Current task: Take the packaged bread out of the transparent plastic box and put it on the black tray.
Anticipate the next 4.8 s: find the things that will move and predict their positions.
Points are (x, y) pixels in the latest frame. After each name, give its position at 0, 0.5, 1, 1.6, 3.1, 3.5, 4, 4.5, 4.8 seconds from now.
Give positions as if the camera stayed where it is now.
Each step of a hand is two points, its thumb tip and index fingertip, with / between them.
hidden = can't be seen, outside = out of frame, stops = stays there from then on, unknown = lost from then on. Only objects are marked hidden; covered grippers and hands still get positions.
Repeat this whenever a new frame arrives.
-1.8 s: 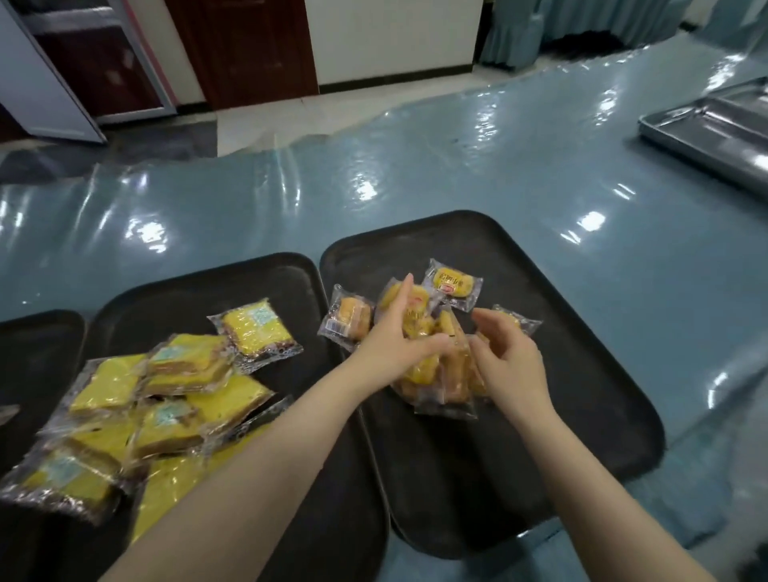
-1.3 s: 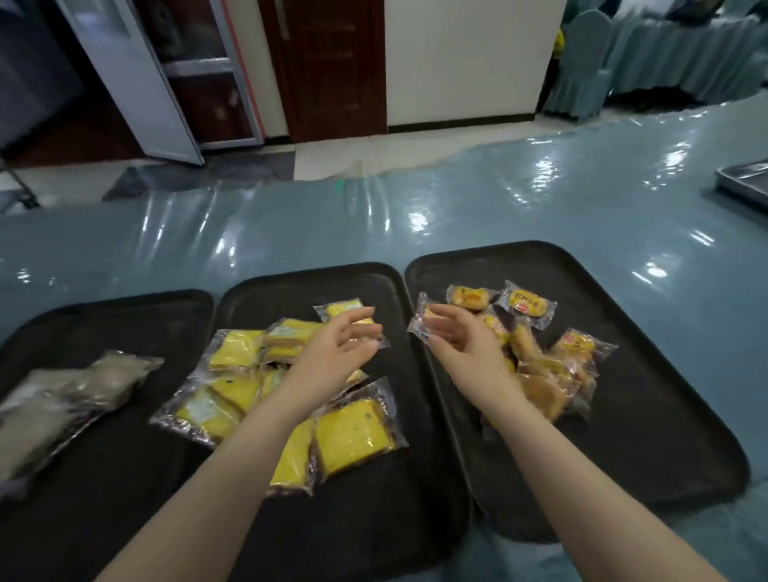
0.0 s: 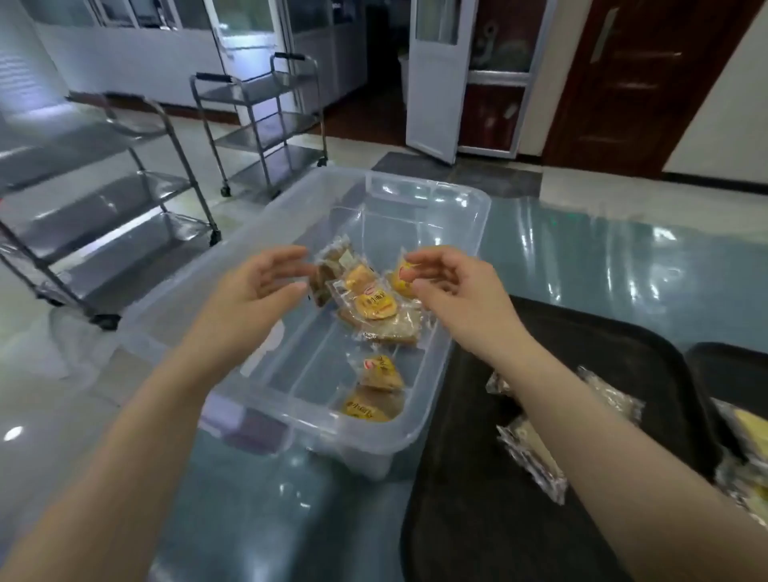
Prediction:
bunch of wrapped orange buns: (367, 295) (367, 295) (375, 301) (375, 301) outside outside outside outside outside
bunch of yellow-label buns: (402, 278) (402, 278) (410, 278) (405, 289) outside outside outside outside outside
left hand: (306, 285)/(314, 250) (328, 226)/(342, 204) (381, 304)/(367, 250) (371, 295)/(377, 283) outside outside outside outside outside
right hand: (412, 284)/(404, 258) (397, 245)/(382, 238) (422, 278)/(432, 265) (420, 288)/(417, 274) outside outside outside outside outside

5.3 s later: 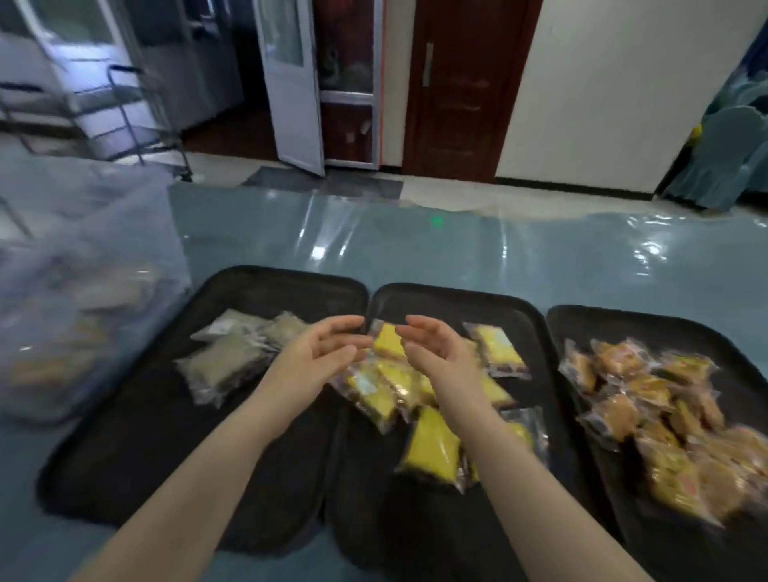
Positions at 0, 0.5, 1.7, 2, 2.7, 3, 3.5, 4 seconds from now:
bunch of wrapped brown bread: (65, 259) (65, 259) (65, 259) (69, 247) (107, 265) (101, 263) (70, 185) outside
bunch of wrapped brown bread: hidden hidden (97, 289) (127, 289) (156, 297) (160, 292) (133, 222) (62, 153)
left hand: (355, 350)/(366, 322) outside outside (15, 255)/(48, 234) (73, 284)/(93, 255) (66, 275)/(86, 262) (9, 186)/(34, 184) outside
right hand: (402, 349)/(404, 322) (27, 325)/(18, 288) (25, 275)/(56, 257) (45, 317)/(87, 259) (77, 302)/(116, 270) (101, 295)/(120, 268) (87, 231)/(99, 210) outside

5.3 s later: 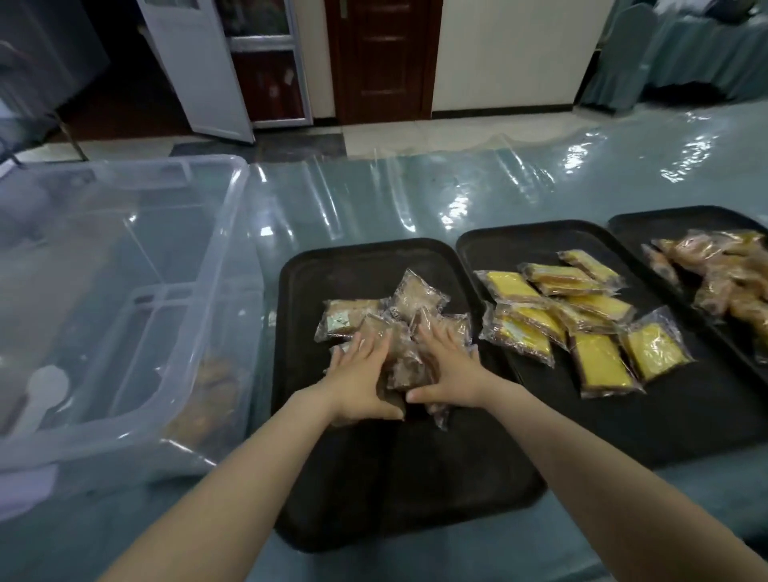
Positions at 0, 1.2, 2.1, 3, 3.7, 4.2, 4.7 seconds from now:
pair of yellow-label buns: (202, 406) (202, 406) (199, 363) (200, 178) (509, 236) (601, 307) outside
bunch of wrapped brown bread: (372, 354) hidden hidden (361, 370) stops
bunch of wrapped brown bread: (432, 354) hidden hidden (436, 399) stops
wrapped brown bread slice: (181, 405) (181, 405) (181, 405) (124, 238) (441, 287) (426, 334) (445, 333)
left hand: (402, 410)/(387, 327) outside/(13, 264) (28, 329)/(56, 302) (53, 214)/(33, 200) (437, 254)/(441, 243) (518, 310)/(511, 285) (684, 305)/(677, 283)
right hand: (402, 398)/(419, 323) (103, 346)/(123, 297) (184, 361)/(172, 346) (125, 210)/(156, 141) (498, 252)/(527, 212) (599, 309)/(623, 284) outside

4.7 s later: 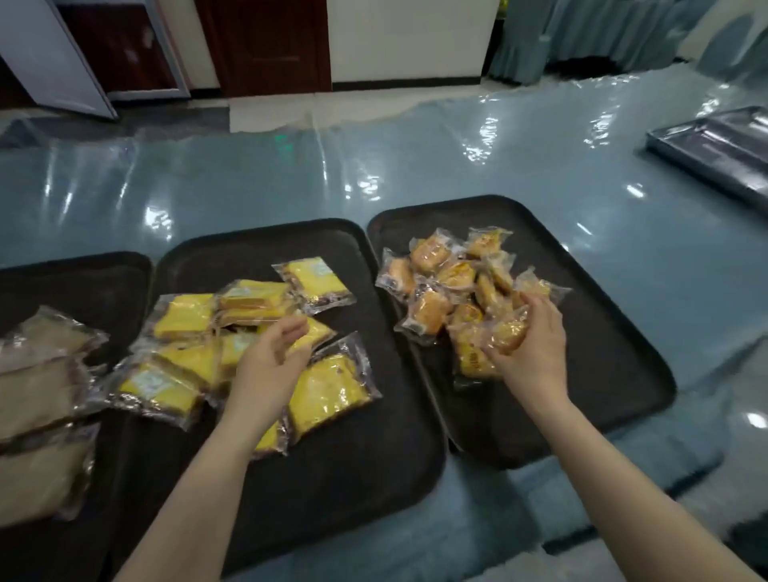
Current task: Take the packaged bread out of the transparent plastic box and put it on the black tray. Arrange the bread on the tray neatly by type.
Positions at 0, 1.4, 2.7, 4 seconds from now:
pair of yellow-label buns: (510, 326) (518, 293) stops
wrapped yellow cake slice: (185, 314) (185, 314) (216, 261) (227, 256)
wrapped yellow cake slice: (314, 281) (314, 281) (317, 241) (312, 242)
wrapped yellow cake slice: (254, 313) (254, 313) (254, 313) (262, 331)
left hand: (307, 345)/(307, 315) (152, 354)/(158, 327) (254, 275)/(234, 252) (272, 323)/(216, 290)
right hand: (479, 339)/(519, 291) (324, 317)/(318, 290) (328, 258)/(304, 236) (271, 318)/(263, 289)

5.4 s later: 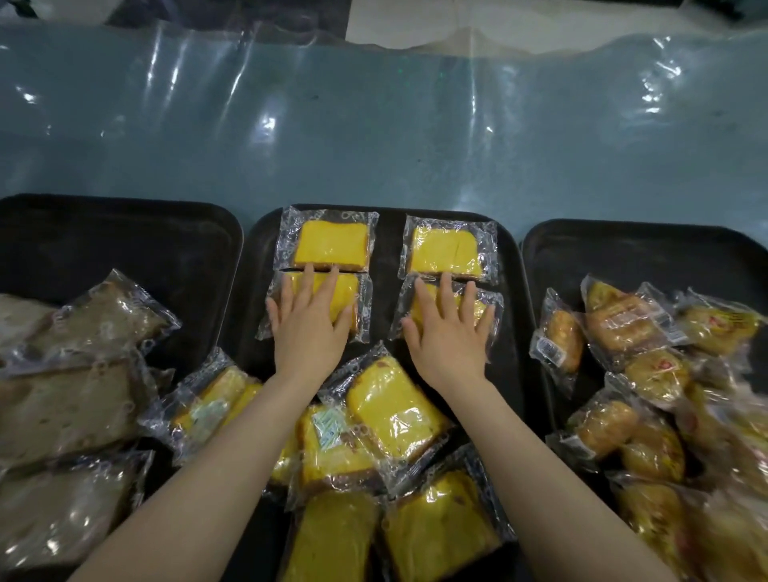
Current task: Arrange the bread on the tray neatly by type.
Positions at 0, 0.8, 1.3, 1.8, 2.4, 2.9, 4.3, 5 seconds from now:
wrapped yellow cake slice: (394, 408) (380, 422) (454, 417) (471, 416) (468, 402) stops
wrapped yellow cake slice: (206, 406) (206, 406) (313, 403) (314, 388) (304, 390) stops
wrapped yellow cake slice: (246, 408) (246, 408) (246, 408) (246, 408) (226, 446) (235, 486) (303, 460) (303, 460)
wrapped yellow cake slice: (334, 442) (334, 442) (334, 442) (334, 442) (334, 442) (334, 442) outside outside
wrapped yellow cake slice: (332, 536) (332, 536) (332, 536) (332, 536) (332, 536) (332, 536) outside outside
wrapped yellow cake slice: (440, 526) (440, 526) (440, 526) (440, 526) outside (481, 542) (481, 508) (481, 508)
left hand: (348, 302)/(333, 263) (350, 469)/(307, 378) (302, 410)/(288, 397) (320, 448)/(321, 385) (285, 468)/(231, 401) (249, 509)/(243, 441) outside/(254, 515) outside/(324, 547)
right hand: (407, 314)/(421, 274) (374, 445)/(388, 386) (481, 434)/(447, 378) (434, 422)/(442, 370) (444, 577)/(430, 502) (447, 559)/(458, 492) outside outside/(431, 557)

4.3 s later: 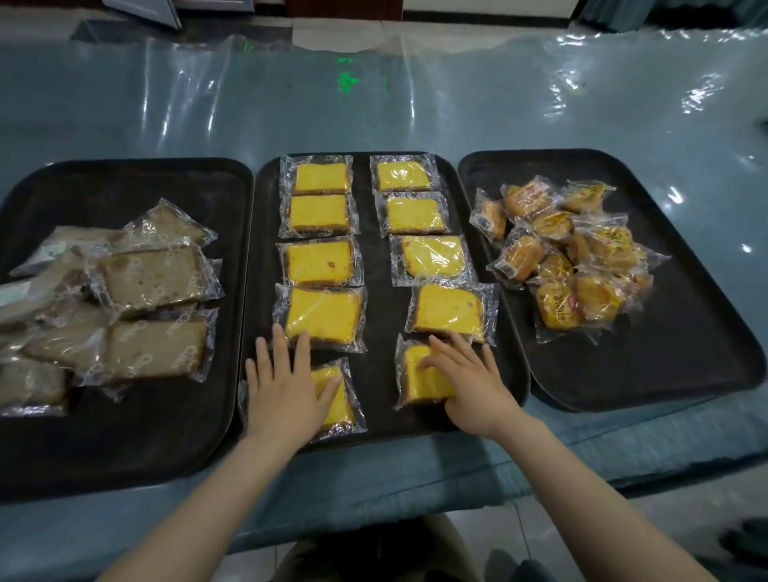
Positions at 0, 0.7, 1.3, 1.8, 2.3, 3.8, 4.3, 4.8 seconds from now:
wrapped brown bread slice: hidden hidden hidden hidden outside (67, 162) (79, 175) (73, 180)
wrapped brown bread slice: hidden hidden hidden hidden hidden (141, 151) (138, 151) (122, 156)
wrapped brown bread slice with label: (72, 247) (72, 247) (72, 247) (72, 247) (72, 247) (72, 247) (72, 247) (85, 262)
wrapped brown bread slice: (167, 227) (167, 227) (167, 227) (167, 227) (167, 227) (167, 227) (167, 227) (156, 261)
wrapped yellow cake slice: (318, 400) (353, 390) (354, 394) (356, 393) (336, 399) hidden hidden hidden
wrapped yellow cake slice: (430, 373) (446, 379) (447, 383) (457, 379) (457, 374) hidden hidden hidden
left hand: (336, 371)/(300, 328) (376, 386)/(352, 334) (375, 361)/(351, 315) (370, 354)/(342, 308) (247, 340)/(207, 299) (60, 166)/(68, 140) (122, 223)/(113, 190) (86, 259)/(96, 248)
right hand: (453, 394)/(417, 368) (421, 385)/(422, 335) (412, 349)/(414, 307) (403, 338)/(407, 296) (297, 327)/(303, 284) (178, 193)/(177, 176) (154, 207)/(176, 188) (157, 267)/(162, 218)

